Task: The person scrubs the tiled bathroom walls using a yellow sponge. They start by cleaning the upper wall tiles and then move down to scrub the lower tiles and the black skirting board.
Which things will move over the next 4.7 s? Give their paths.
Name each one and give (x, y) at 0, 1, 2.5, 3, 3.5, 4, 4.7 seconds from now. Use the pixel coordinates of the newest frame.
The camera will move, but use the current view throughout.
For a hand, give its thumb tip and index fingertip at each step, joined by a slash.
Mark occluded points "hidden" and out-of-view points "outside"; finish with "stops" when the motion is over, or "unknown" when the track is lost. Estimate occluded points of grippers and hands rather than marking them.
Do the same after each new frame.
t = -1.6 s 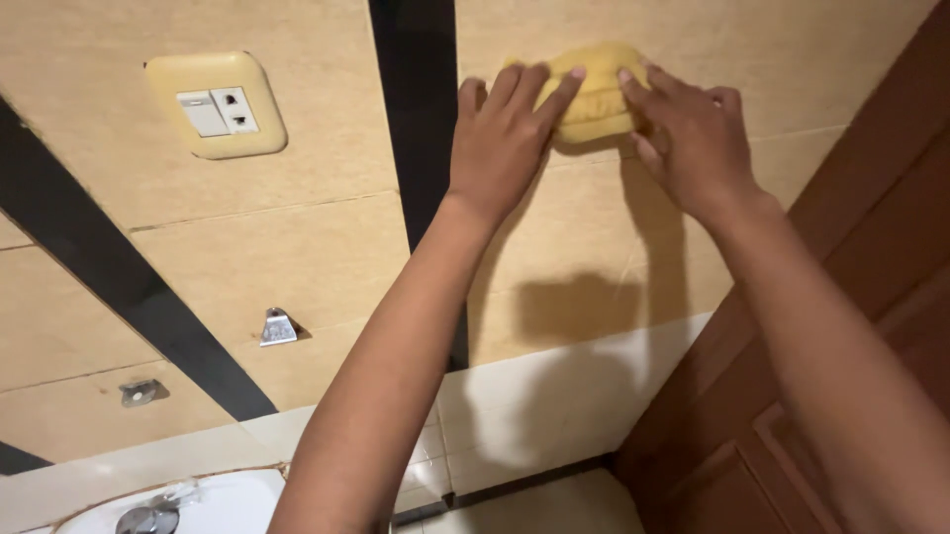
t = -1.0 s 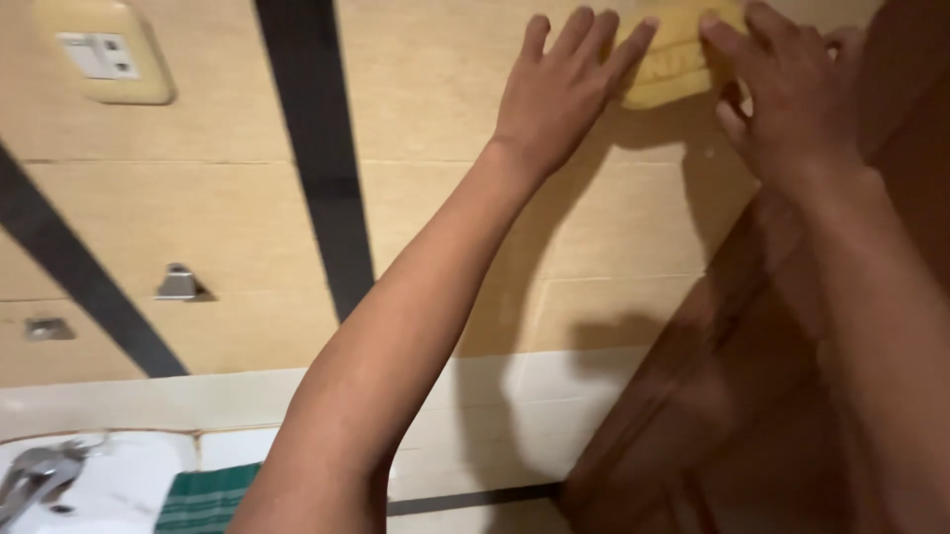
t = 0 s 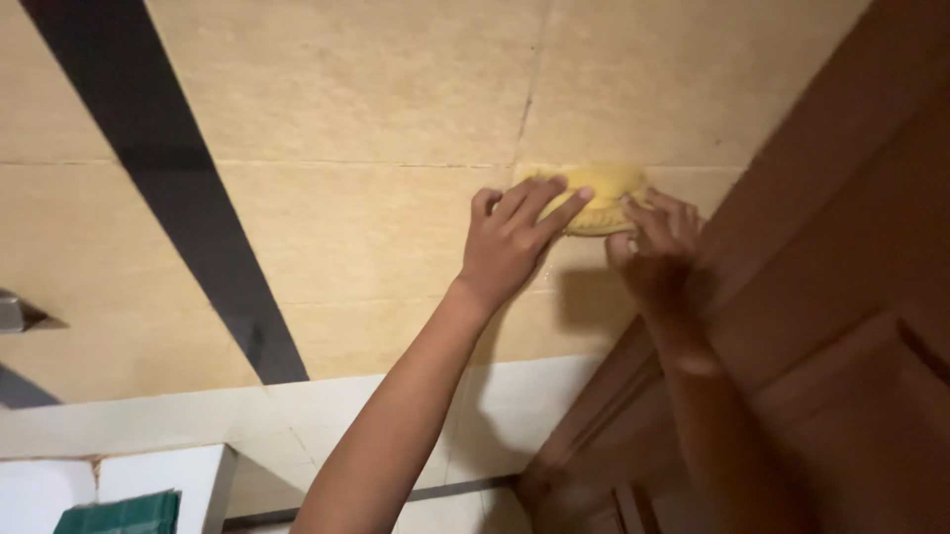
yellow sponge: (591, 199) (684, 63) (636, 340) (543, 252) (430, 228) (413, 287) (361, 428)
left hand: (559, 220)/(587, 186) (603, 86)/(654, 29) (598, 362)/(618, 341) (493, 284)/(517, 246) (389, 270)/(393, 224) (370, 326)/(367, 292) (325, 465)/(316, 442)
right hand: (629, 232)/(627, 204) (731, 115)/(723, 39) (656, 347)/(650, 328) (582, 282)/(570, 251) (476, 254)/(447, 220) (466, 315)/(435, 288) (421, 446)/(397, 428)

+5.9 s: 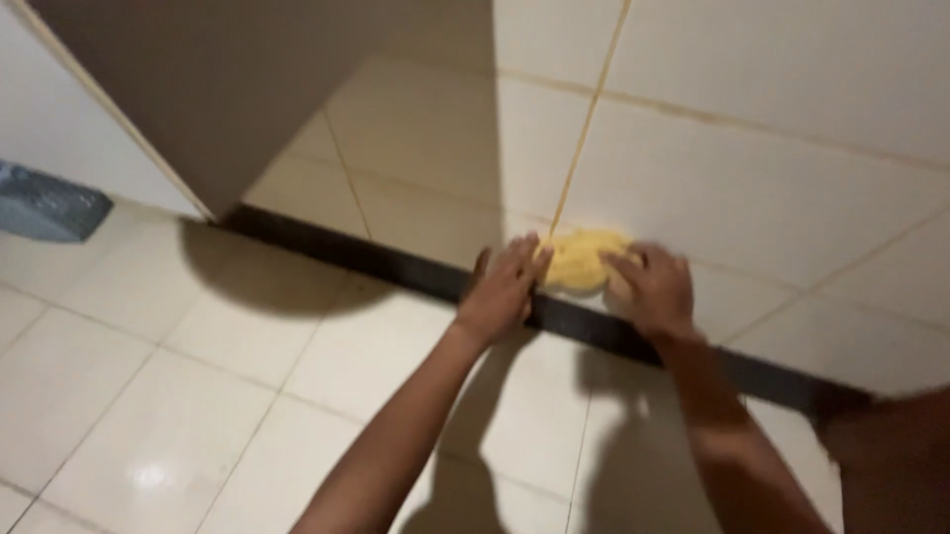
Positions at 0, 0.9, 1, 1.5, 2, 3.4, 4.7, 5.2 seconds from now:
yellow sponge: (585, 260) (589, 224) (624, 192) (626, 255) (640, 264) (696, 257) (727, 215) (660, 301)
left hand: (525, 300)/(546, 247) (536, 309)/(551, 263) (538, 305)/(553, 260) (549, 318)/(572, 270) (541, 316)/(562, 265) (561, 320)/(587, 274) (584, 315)/(612, 268) (582, 322)/(610, 269)
right hand: (612, 291)/(603, 261) (625, 253)/(622, 223) (656, 232)/(665, 195) (660, 274)/(652, 247) (677, 291)/(676, 265) (730, 294)/(730, 268) (751, 259)/(765, 231) (691, 317)/(680, 294)

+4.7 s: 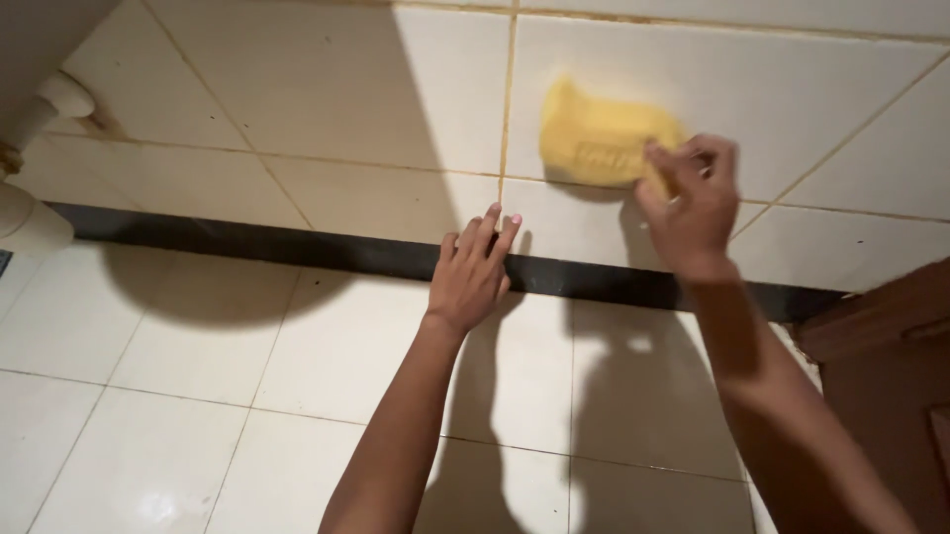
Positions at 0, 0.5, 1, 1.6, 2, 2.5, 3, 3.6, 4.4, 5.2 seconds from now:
yellow sponge: (610, 139) (570, 241) (590, 225) (651, 170) (613, 201) (633, 232) (690, 193) (751, 149) (747, 113) (710, 116)
left hand: (497, 271)/(511, 217) (496, 278)/(510, 219) (494, 271)/(507, 213) (496, 274)/(511, 219) (501, 269)/(516, 218) (556, 279)/(563, 209) (630, 250)/(612, 171) (684, 194)/(689, 115) (701, 158)/(713, 59) (658, 148)/(697, 105)
right hand: (641, 181)/(648, 149) (602, 250)/(587, 230) (630, 242)/(617, 220) (689, 202)/(696, 184) (648, 232)/(648, 207) (681, 255)/(670, 219) (739, 197)/(749, 153) (791, 176)/(819, 137) (784, 167)/(807, 107) (892, 178)/(934, 125)

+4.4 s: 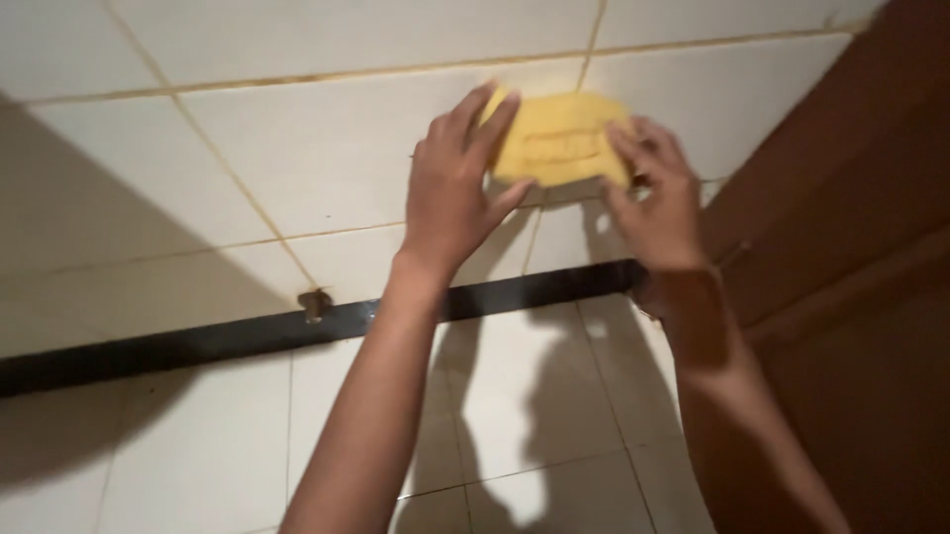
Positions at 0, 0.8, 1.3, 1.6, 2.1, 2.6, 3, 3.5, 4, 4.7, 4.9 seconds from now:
yellow sponge: (561, 139) (529, 147) (510, 234) (537, 189) (483, 287) (582, 147) (550, 230) (620, 121) (545, 263) (641, 167) (585, 243)
left hand: (532, 187)/(515, 94) (492, 182)/(514, 138) (481, 251)/(514, 227) (501, 216)/(531, 183) (460, 299)/(482, 277) (542, 184)/(566, 138) (518, 247)/(553, 219) (578, 160)/(605, 119) (532, 275)/(547, 257) (595, 195)/(634, 164) (561, 256)/(587, 236)
right hand: (606, 183)/(609, 128) (689, 179)/(707, 132) (637, 200)/(637, 167) (642, 184)/(642, 150) (658, 183)/(660, 152) (687, 183)/(691, 152) (694, 194)/(697, 162) (704, 203)/(709, 174) (758, 200)/(766, 167) (773, 207)/(780, 176) (774, 207)/(781, 176)

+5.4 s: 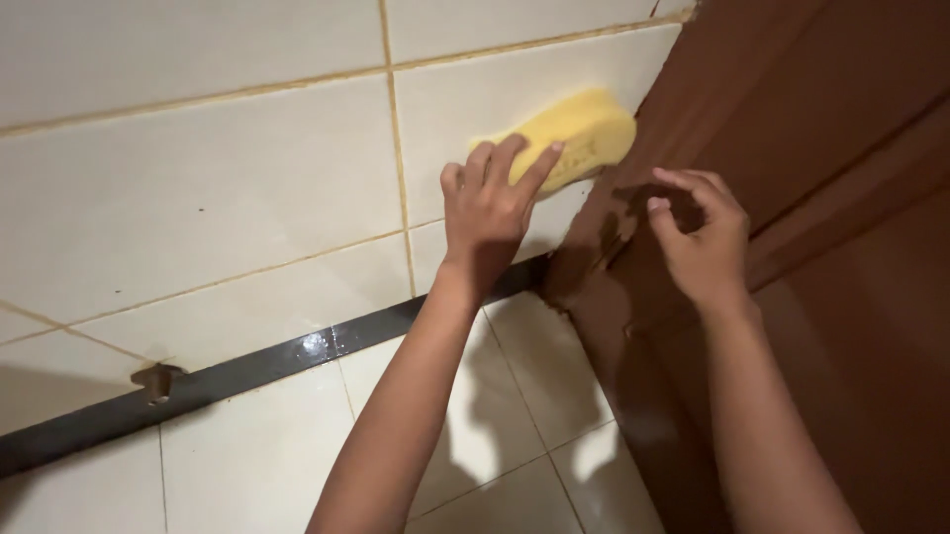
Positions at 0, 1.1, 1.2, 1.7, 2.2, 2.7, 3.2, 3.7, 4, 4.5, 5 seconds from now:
yellow sponge: (564, 142) (398, 235) (386, 227) (273, 239) (150, 323) (174, 295) (190, 219) (261, 198) (291, 181) (269, 161) (276, 165)
left hand: (528, 187)/(555, 142) (359, 264)/(380, 222) (344, 256)/(358, 216) (249, 289)/(212, 230) (105, 360)/(67, 310) (153, 332)/(109, 279) (154, 257)/(95, 202) (218, 249)/(187, 191) (254, 234)/(223, 168) (232, 222)/(179, 148) (235, 221)/(191, 152)
right hand: (657, 200)/(659, 172) (422, 260)/(431, 191) (407, 253)/(415, 179) (333, 256)/(300, 188) (214, 330)/(158, 273) (226, 309)/(174, 246) (262, 241)/(230, 178) (345, 225)/(315, 159) (364, 214)/(342, 147) (337, 196)/(312, 119) (353, 197)/(323, 123)

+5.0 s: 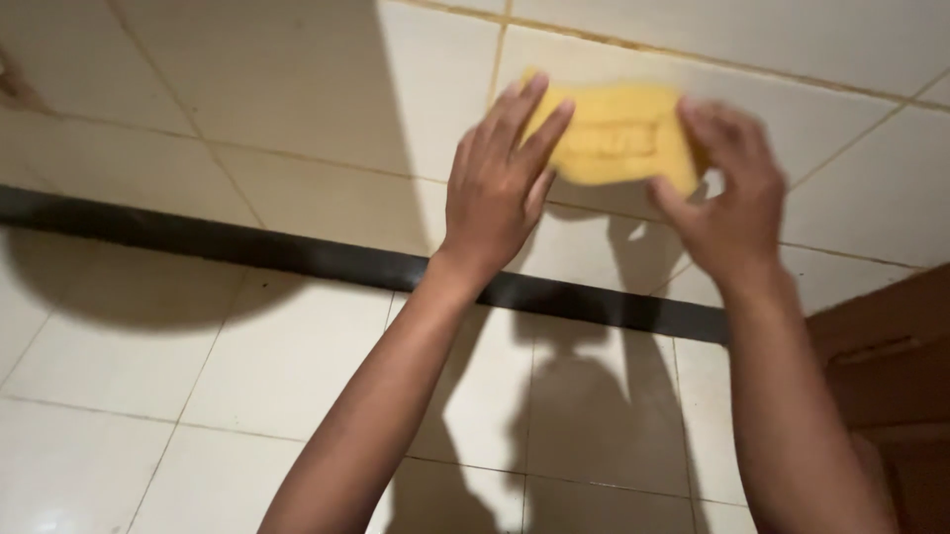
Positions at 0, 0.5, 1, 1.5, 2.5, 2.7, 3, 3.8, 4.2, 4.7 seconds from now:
yellow sponge: (615, 136) (606, 181) (646, 146) (676, 156) (678, 191) (695, 174) (645, 149) (481, 185) (561, 134) (579, 156)
left hand: (548, 173)/(570, 105) (557, 201)/(583, 152) (591, 161)/(625, 117) (611, 186)/(632, 133) (632, 211)/(660, 180) (641, 198)/(670, 160) (597, 171)/(625, 129) (446, 191)/(453, 165) (508, 170)/(519, 121) (531, 183)/(545, 143)
right hand: (654, 187)/(680, 112) (640, 223)/(653, 160) (675, 198)/(706, 139) (717, 204)/(737, 130) (709, 225)/(731, 182) (725, 202)/(758, 151) (678, 198)/(704, 146) (518, 223)/(527, 183) (608, 173)/(624, 112) (633, 191)/(643, 150)

